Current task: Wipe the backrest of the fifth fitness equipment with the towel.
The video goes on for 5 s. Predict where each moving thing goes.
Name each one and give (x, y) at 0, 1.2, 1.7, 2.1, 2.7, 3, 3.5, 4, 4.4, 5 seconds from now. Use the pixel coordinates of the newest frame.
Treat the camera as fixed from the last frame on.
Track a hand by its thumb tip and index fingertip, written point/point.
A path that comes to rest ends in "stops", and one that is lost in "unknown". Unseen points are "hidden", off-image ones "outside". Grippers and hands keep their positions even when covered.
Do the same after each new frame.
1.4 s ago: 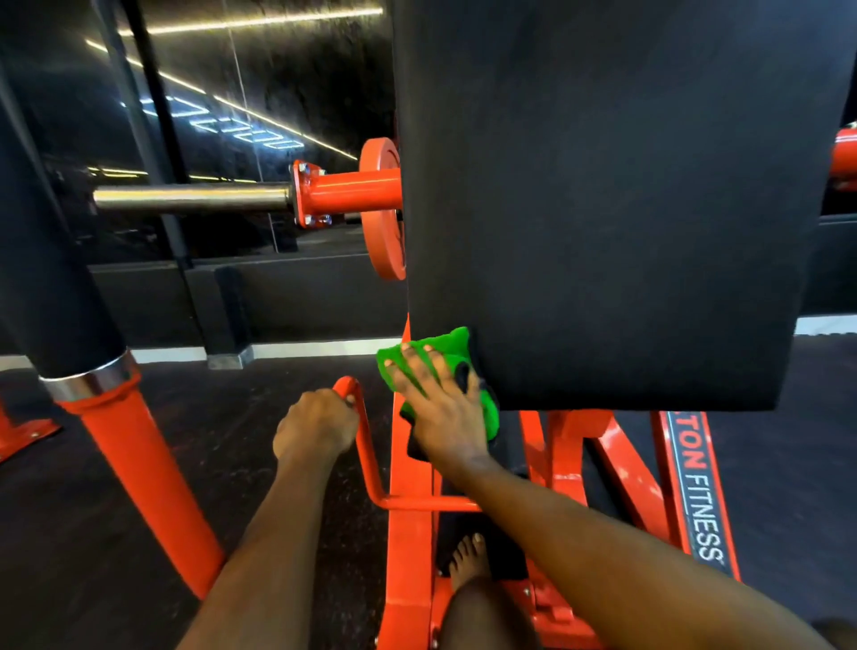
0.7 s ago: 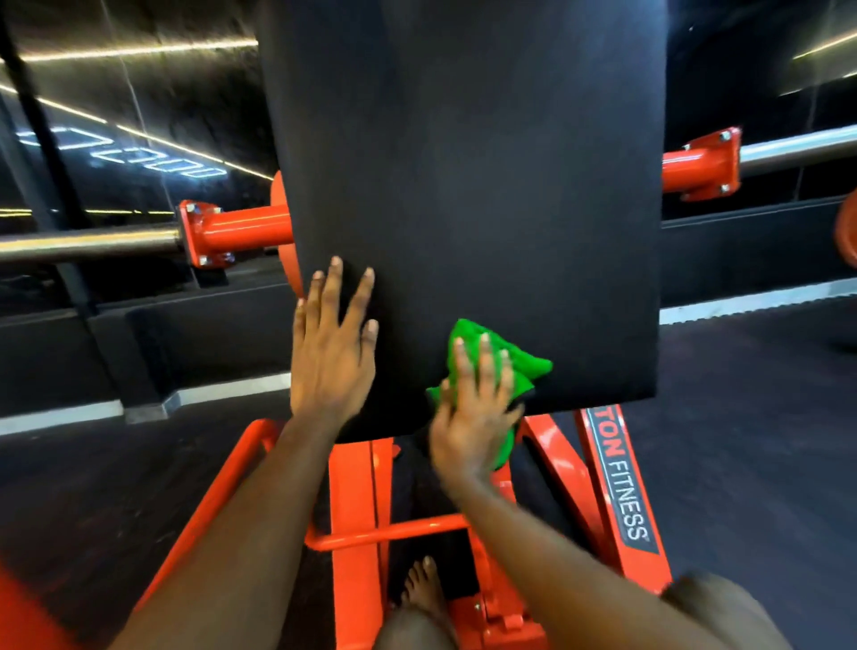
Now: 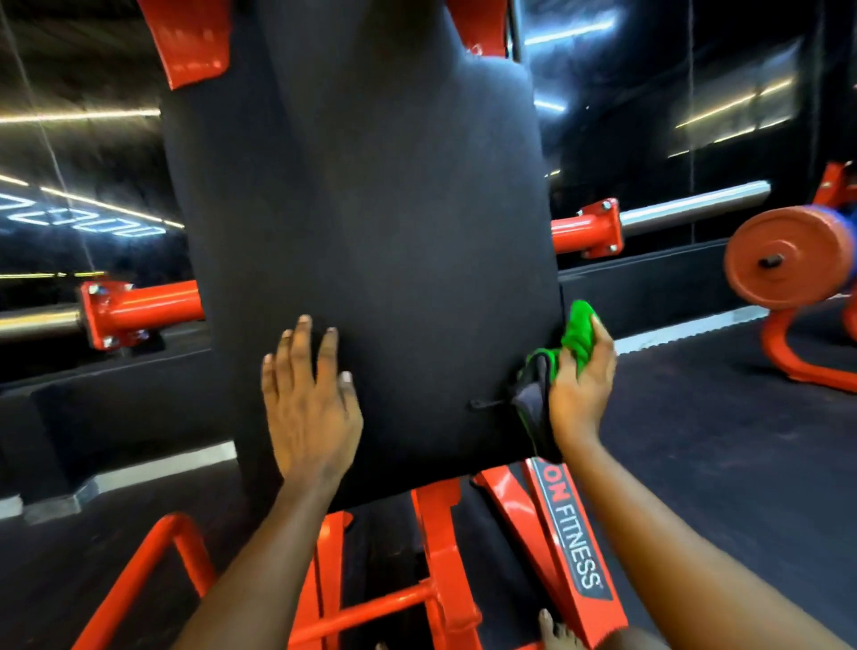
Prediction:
green and black towel: (554, 373) (558, 387) (532, 239) (544, 303) (535, 297) (496, 359) (508, 386) (650, 284) (546, 313) (528, 167)
left hand: (339, 377)/(324, 332) (411, 336)/(399, 292) (405, 236)/(393, 186) (406, 236)/(393, 186) (480, 250)/(474, 217) (483, 282)/(463, 270) (472, 338)/(465, 322) (428, 235)/(428, 178) (424, 239)/(421, 186) (425, 239)/(420, 185)
right hand: (564, 355)/(581, 319) (566, 337)/(556, 329) (541, 203)/(536, 186) (565, 260)/(555, 247) (538, 247)/(535, 229) (524, 283)/(516, 278) (494, 333)/(482, 322) (591, 233)/(623, 216) (515, 322)/(553, 262) (516, 138)/(537, 121)

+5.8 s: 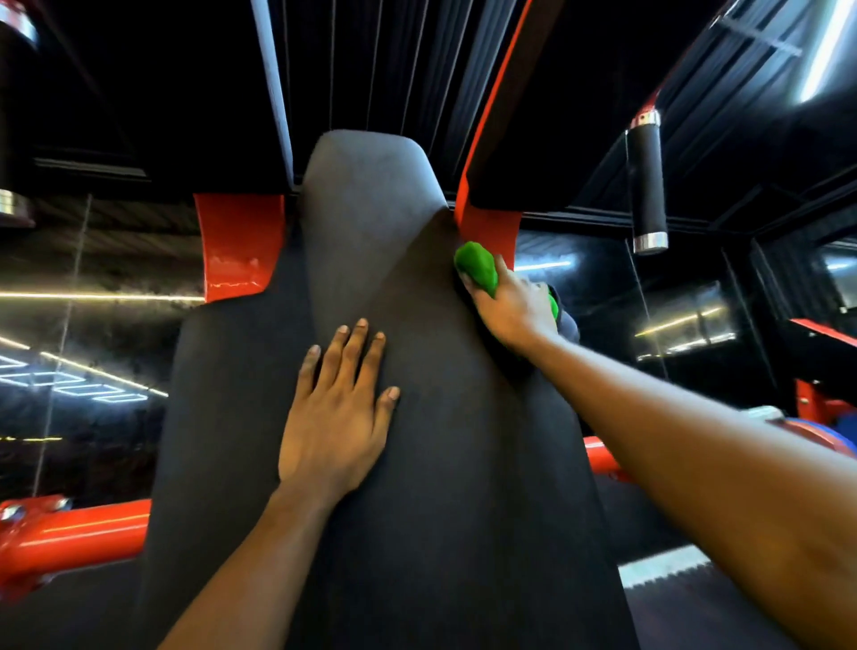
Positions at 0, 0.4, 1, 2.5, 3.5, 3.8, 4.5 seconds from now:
green and black towel: (493, 281) (483, 257) (384, 276) (253, 255) (153, 342) (188, 301) (162, 361)
left hand: (387, 388)/(372, 339) (385, 388)/(371, 339) (267, 405)/(230, 348) (271, 287)/(261, 263) (173, 375)/(157, 343) (228, 317)/(194, 290) (189, 397)/(168, 331)
right hand: (465, 276)/(485, 267) (466, 257)/(480, 255) (365, 307)/(349, 256) (320, 351)/(328, 302) (320, 351)/(331, 304) stops

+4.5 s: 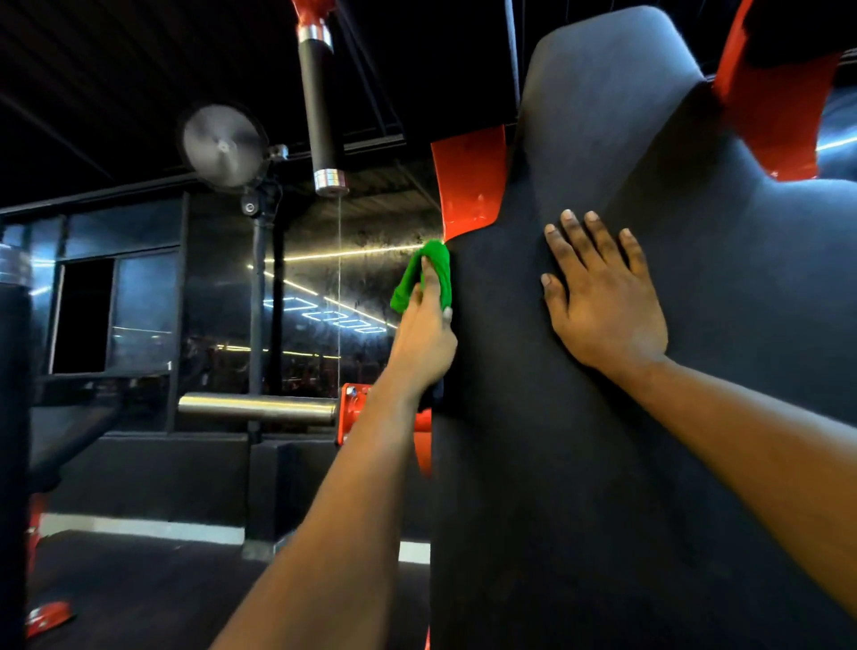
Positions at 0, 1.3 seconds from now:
green and black towel: (423, 288) (422, 425)
left hand: (444, 316)/(425, 264) (433, 462)/(418, 404)
right hand: (555, 273)/(565, 224) (558, 380)/(571, 325)

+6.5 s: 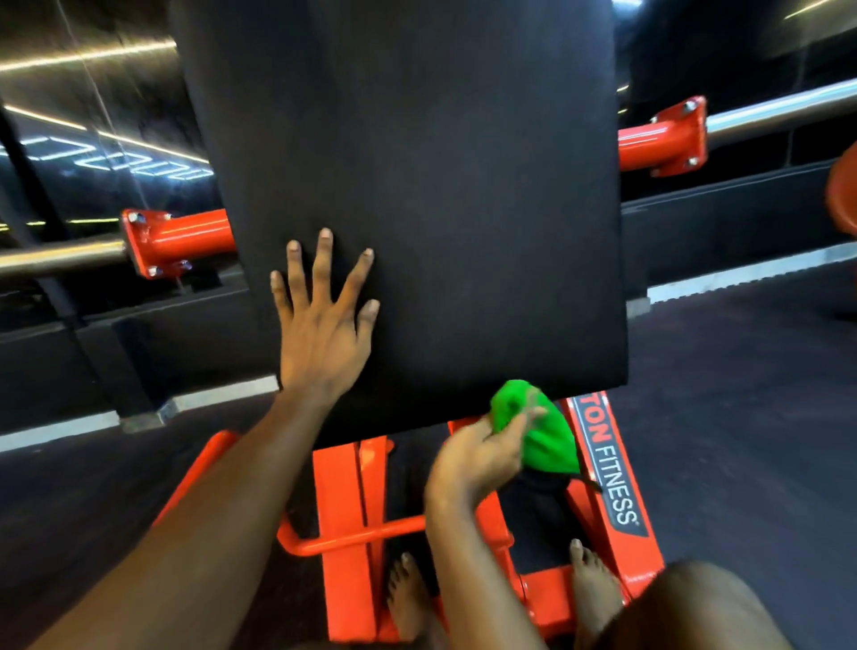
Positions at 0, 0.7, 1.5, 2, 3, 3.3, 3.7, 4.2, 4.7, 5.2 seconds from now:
green and black towel: hidden (621, 395) (521, 428) (587, 412) (613, 412) (642, 276) (633, 387) (412, 469) (465, 523) (808, 543)
left hand: (366, 303)/(359, 251) (370, 306)/(358, 258) (370, 306)/(359, 257) (370, 306)/(359, 257) (389, 307)/(381, 251) (445, 314)/(440, 260) (444, 324)/(441, 262) (296, 394)/(318, 366) (370, 468)/(398, 407) (699, 521)/(699, 468)

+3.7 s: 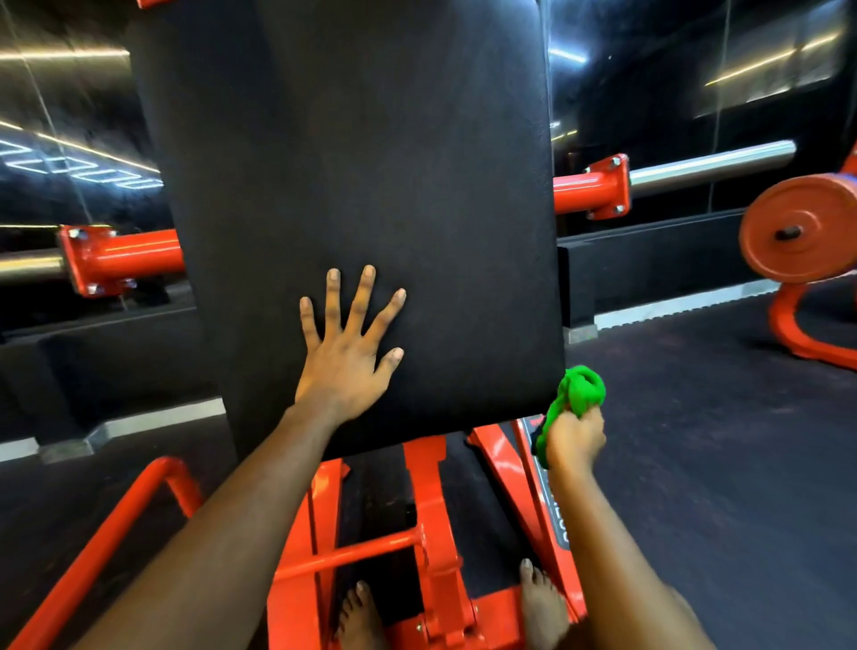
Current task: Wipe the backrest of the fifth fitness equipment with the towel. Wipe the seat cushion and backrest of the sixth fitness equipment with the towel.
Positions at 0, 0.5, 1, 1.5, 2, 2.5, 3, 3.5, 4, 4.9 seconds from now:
green and black towel: (569, 409) (361, 491) (406, 540) (692, 542) (786, 439) outside outside outside outside hidden
left hand: (397, 348)/(395, 290) (245, 416)/(269, 388) (316, 489)/(346, 428) (608, 527)/(608, 480) (754, 428)/(766, 426) outside outside outside outside unknown
right hand: (559, 412)/(554, 402) (370, 475)/(366, 455) (417, 491)/(394, 459) (721, 472)/(722, 447) (817, 409)/(808, 401) outside outside outside unknown

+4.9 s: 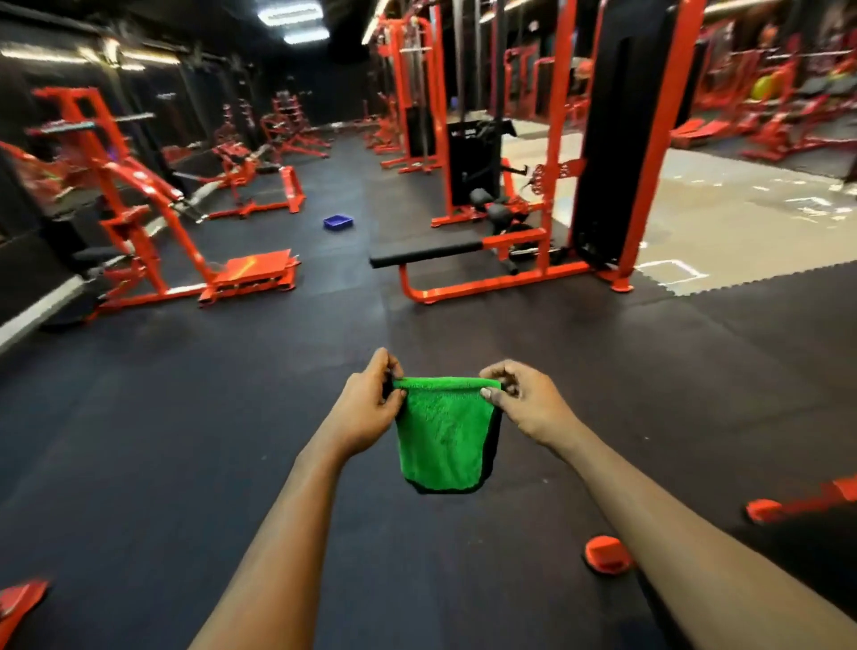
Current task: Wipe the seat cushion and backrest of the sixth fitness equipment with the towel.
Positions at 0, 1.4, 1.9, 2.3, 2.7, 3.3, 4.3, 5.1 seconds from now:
green and black towel: (446, 433) (693, 232) outside outside outside outside hidden hidden
left hand: (397, 395)/(397, 381) (688, 203)/(690, 200) outside outside outside outside unknown
right hand: (483, 393)/(486, 385) (735, 226)/(736, 226) outside outside outside outside unknown

